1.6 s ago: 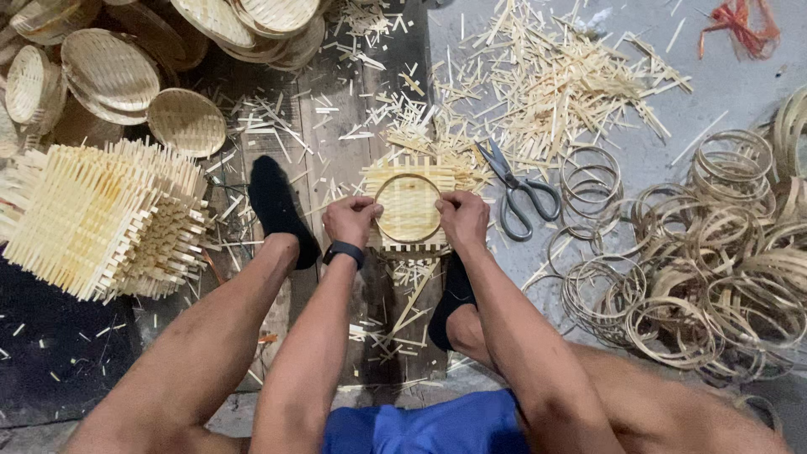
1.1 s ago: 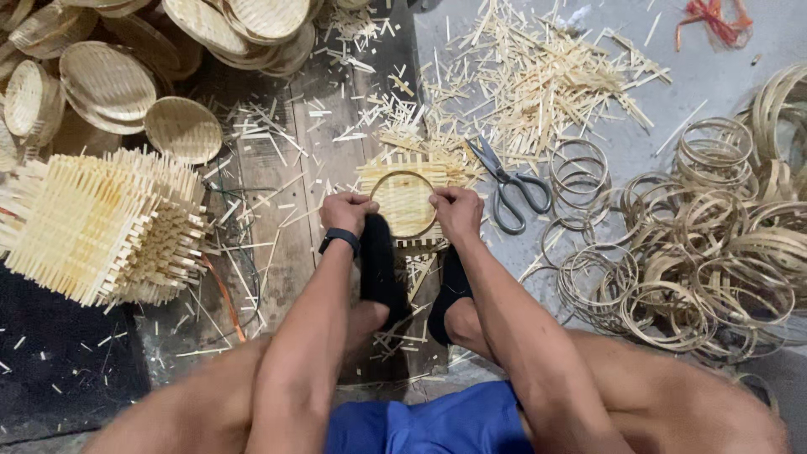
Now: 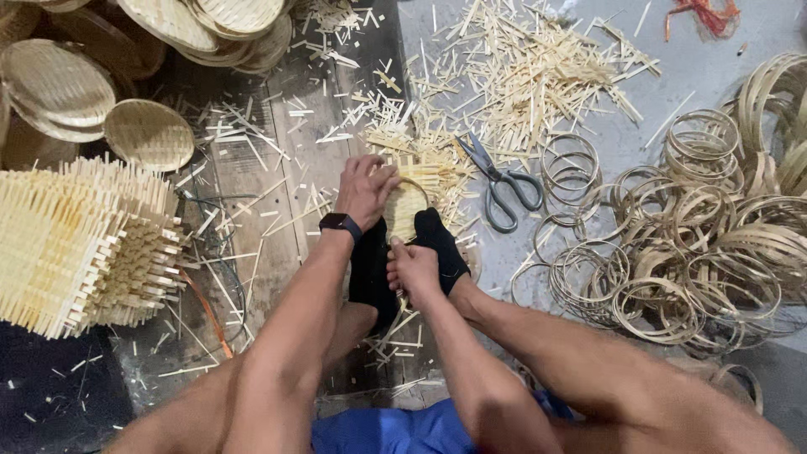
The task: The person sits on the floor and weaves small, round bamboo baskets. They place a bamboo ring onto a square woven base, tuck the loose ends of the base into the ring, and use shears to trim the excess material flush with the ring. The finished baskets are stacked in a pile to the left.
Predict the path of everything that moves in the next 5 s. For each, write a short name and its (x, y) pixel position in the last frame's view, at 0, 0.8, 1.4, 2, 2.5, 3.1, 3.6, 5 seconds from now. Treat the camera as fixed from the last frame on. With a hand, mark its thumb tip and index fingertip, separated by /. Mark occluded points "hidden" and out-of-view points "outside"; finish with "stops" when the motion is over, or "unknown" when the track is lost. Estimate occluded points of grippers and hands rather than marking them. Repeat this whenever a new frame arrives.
black-handled metal shears: (497, 180) (497, 180) (497, 180) (493, 184) (485, 213) (462, 219) (461, 209) (456, 204)
left hand: (395, 181)/(394, 170) (369, 176)/(367, 181) (378, 196)/(366, 191) (399, 235)/(405, 214) (395, 222)/(398, 192) (405, 229)/(394, 202) (404, 225)/(396, 195) (405, 225)/(401, 195)
right hand: (393, 241)/(389, 258) (416, 190)/(428, 208) (448, 165)/(456, 173) (508, 221)/(521, 199) (490, 248)/(495, 230) (477, 233)/(488, 223) (476, 215)/(488, 206) (471, 213)/(484, 204)

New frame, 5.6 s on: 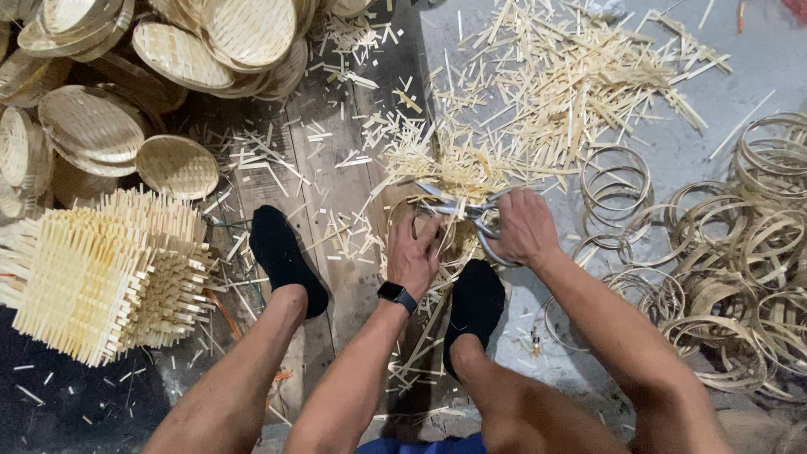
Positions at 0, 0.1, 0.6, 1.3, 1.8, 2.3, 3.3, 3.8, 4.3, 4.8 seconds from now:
black-handled metal shears: (472, 213) (475, 211) (477, 215) (490, 212) (538, 188) stops
round wooden mold with block handle: (420, 226) (419, 224) (417, 227) (419, 230) (426, 238) (425, 236) (433, 245) (435, 242) (472, 240) (420, 220)
woven bamboo base: (421, 223) (419, 222) (418, 226) (419, 229) (426, 236) (425, 235) (427, 240) (420, 230) (226, 16) hidden
thin bamboo ring: (421, 226) (419, 224) (418, 227) (419, 230) (426, 236) (426, 235) (427, 240) (420, 230) (226, 16) hidden
left hand: (436, 244)/(440, 213) (432, 247)/(432, 211) (421, 250)/(427, 218) (424, 253)/(434, 224) (399, 232)/(392, 225) (398, 228)/(393, 225) (406, 251)/(406, 249) (418, 221)/(425, 220) (163, 62)/(212, 53) (415, 228)/(407, 228)
right hand: (492, 230)/(511, 212) (499, 226)/(512, 210) (500, 228)/(515, 210) (514, 226)/(526, 213) (462, 226)/(467, 214) (444, 218)/(450, 222) (452, 246)/(459, 236) (436, 257)/(446, 246) (481, 236)/(474, 248) (465, 230)/(439, 237)

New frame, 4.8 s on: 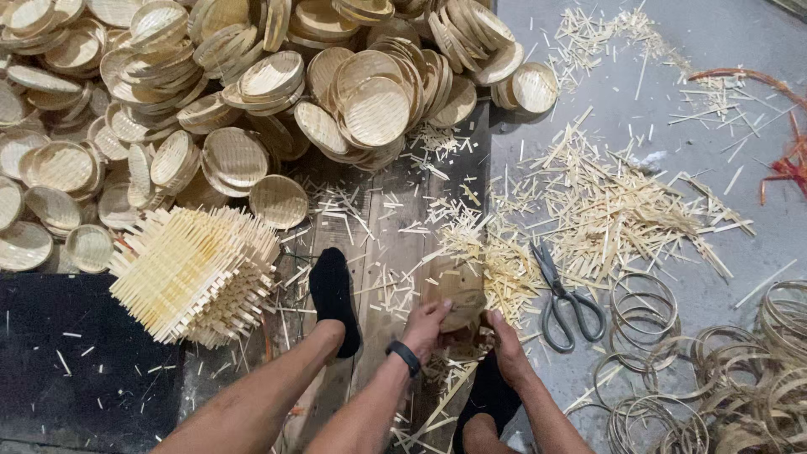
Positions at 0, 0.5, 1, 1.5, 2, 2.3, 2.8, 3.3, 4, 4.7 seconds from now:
woven bamboo base: (177, 271) (177, 270) (182, 255) (330, 210) (452, 296) (450, 292) (465, 298) stops
thin bamboo ring: hidden hidden hidden hidden hidden hidden hidden hidden (530, 401) (484, 282)
left hand: (451, 303)/(442, 303) (250, 287)/(199, 242) (211, 281)/(194, 266) (343, 270)/(349, 262) (419, 295)/(395, 280) (415, 295)/(412, 288) (392, 289)/(376, 279) (389, 284)/(380, 274) (489, 286)/(488, 344) (423, 253)/(443, 267)
right hand: (499, 315)/(472, 317) (466, 309)/(466, 322) (476, 315)/(469, 328) (510, 306)/(490, 304) (475, 308)/(480, 302) (472, 304)/(481, 296) (617, 316)/(632, 309) (684, 331)/(692, 335) (510, 351)/(515, 330) (560, 276)/(523, 280)

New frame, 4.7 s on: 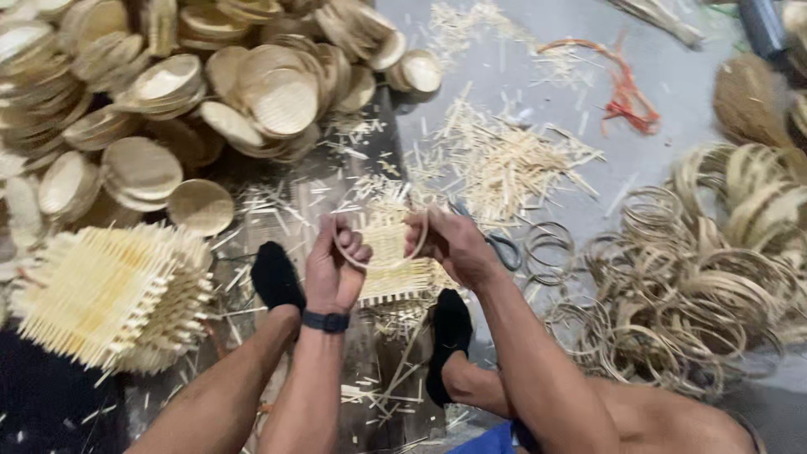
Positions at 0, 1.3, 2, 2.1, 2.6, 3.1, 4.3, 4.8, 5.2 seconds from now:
black-handled metal shears: (497, 245) (497, 245) (497, 245) (497, 245) (497, 245) (497, 245) (497, 245) (497, 245) (470, 250)
woven bamboo base: (388, 256) (388, 256) (388, 256) (388, 256) (388, 256) (373, 258) (376, 268) (382, 256) (403, 263)
thin bamboo ring: (380, 230) (375, 268) (376, 265) (374, 266) (375, 265) (375, 271) (377, 279) (377, 260) (393, 277)
left hand: (320, 218)/(341, 226) (346, 271)/(341, 261) (349, 268)/(342, 263) (349, 268)/(341, 263) (350, 260)/(342, 259) (359, 247)/(358, 242) (372, 246)/(370, 254) (389, 268)/(390, 269) (393, 300)/(400, 267)
right hand: (437, 207)/(412, 220) (400, 259)/(406, 252) (402, 256)/(406, 252) (402, 257)/(406, 253) (401, 258)/(406, 255) (397, 259)/(403, 268) (393, 257)/(397, 262) (509, 214)/(514, 213) (481, 282)/(494, 260)

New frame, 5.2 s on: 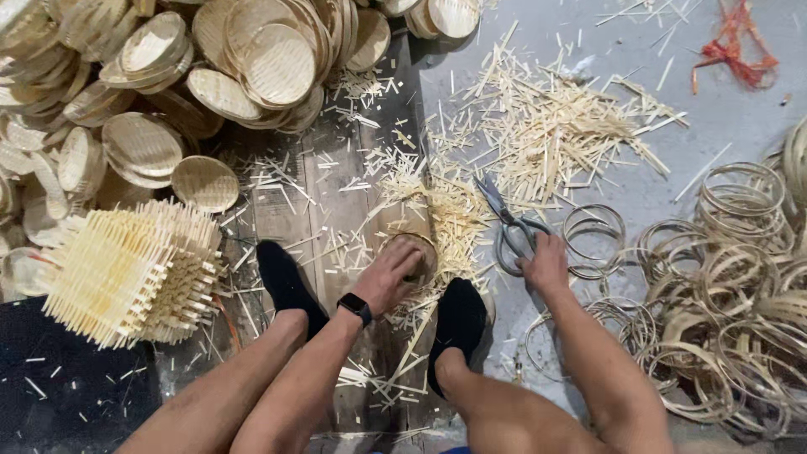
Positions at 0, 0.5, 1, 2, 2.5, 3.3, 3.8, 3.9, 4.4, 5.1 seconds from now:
black-handled metal shears: (511, 223) (499, 275) (457, 245) (463, 239) (462, 238) (453, 234) (452, 234) (454, 235) (451, 233) (443, 235)
round wooden mold with block handle: (410, 259) (396, 232) (393, 237) (396, 240) (393, 238) (389, 238) (385, 240) (386, 240) (389, 241) (391, 246)
woven bamboo base: (410, 256) (396, 229) (393, 235) (396, 238) (393, 237) (389, 237) (385, 239) (387, 239) (390, 241) (392, 245)
thin bamboo ring: (410, 259) (396, 233) (395, 238) (397, 242) (394, 240) (390, 241) (387, 243) (388, 242) (390, 244) (393, 249)
left hand: (410, 283)/(417, 250) (402, 249)/(396, 219) (407, 253)/(393, 226) (395, 251)/(397, 223) (383, 255)/(400, 229) (397, 257)/(400, 226) (389, 259)/(398, 224) (399, 258)/(387, 222) (386, 261)/(391, 228) (398, 262)/(409, 241)
right hand: (519, 261)/(537, 237) (487, 286)/(511, 289) (477, 263)/(487, 255) (481, 248)/(491, 239) (480, 245)/(493, 236) (465, 248)/(483, 235) (472, 243)/(482, 234) (473, 241)/(482, 234) (472, 242)/(482, 233) (449, 251)/(476, 236)

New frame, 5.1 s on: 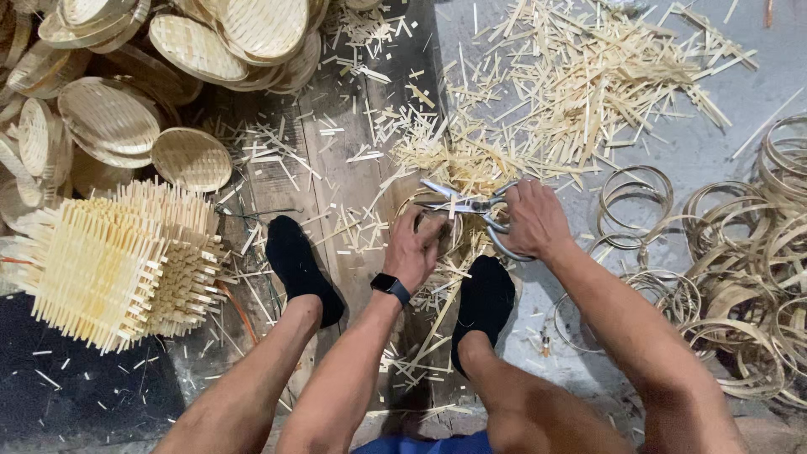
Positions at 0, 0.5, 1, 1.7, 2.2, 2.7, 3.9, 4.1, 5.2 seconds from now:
black-handled metal shears: (482, 207) (517, 186) (536, 184) stops
round wooden mold with block handle: (425, 222) (426, 227) (438, 237) (431, 235) (436, 237) (441, 253) (461, 245) (467, 240) (455, 238)
woven bamboo base: (425, 221) (427, 226) (442, 234) (434, 235) (427, 237) (421, 247) (372, 258) (372, 258) hidden
thin bamboo ring: (425, 223) (427, 227) (442, 234) (434, 235) (427, 237) (421, 247) (372, 258) (372, 258) hidden
left hand: (432, 240)/(446, 217) (429, 244)/(442, 221) (417, 220)/(412, 217) (409, 250)/(415, 251) (412, 245)/(411, 236) (427, 224)/(426, 217) (380, 201)/(383, 215) (364, 138)/(358, 134) (408, 218)/(413, 224)
right hand: (487, 225)/(518, 206) (525, 208)/(551, 202) (459, 219)/(463, 218) (462, 237)/(464, 243) (445, 248)/(458, 231) (429, 271)/(446, 252) (474, 246)/(469, 237) (479, 241)/(474, 238) (465, 237)/(460, 232)

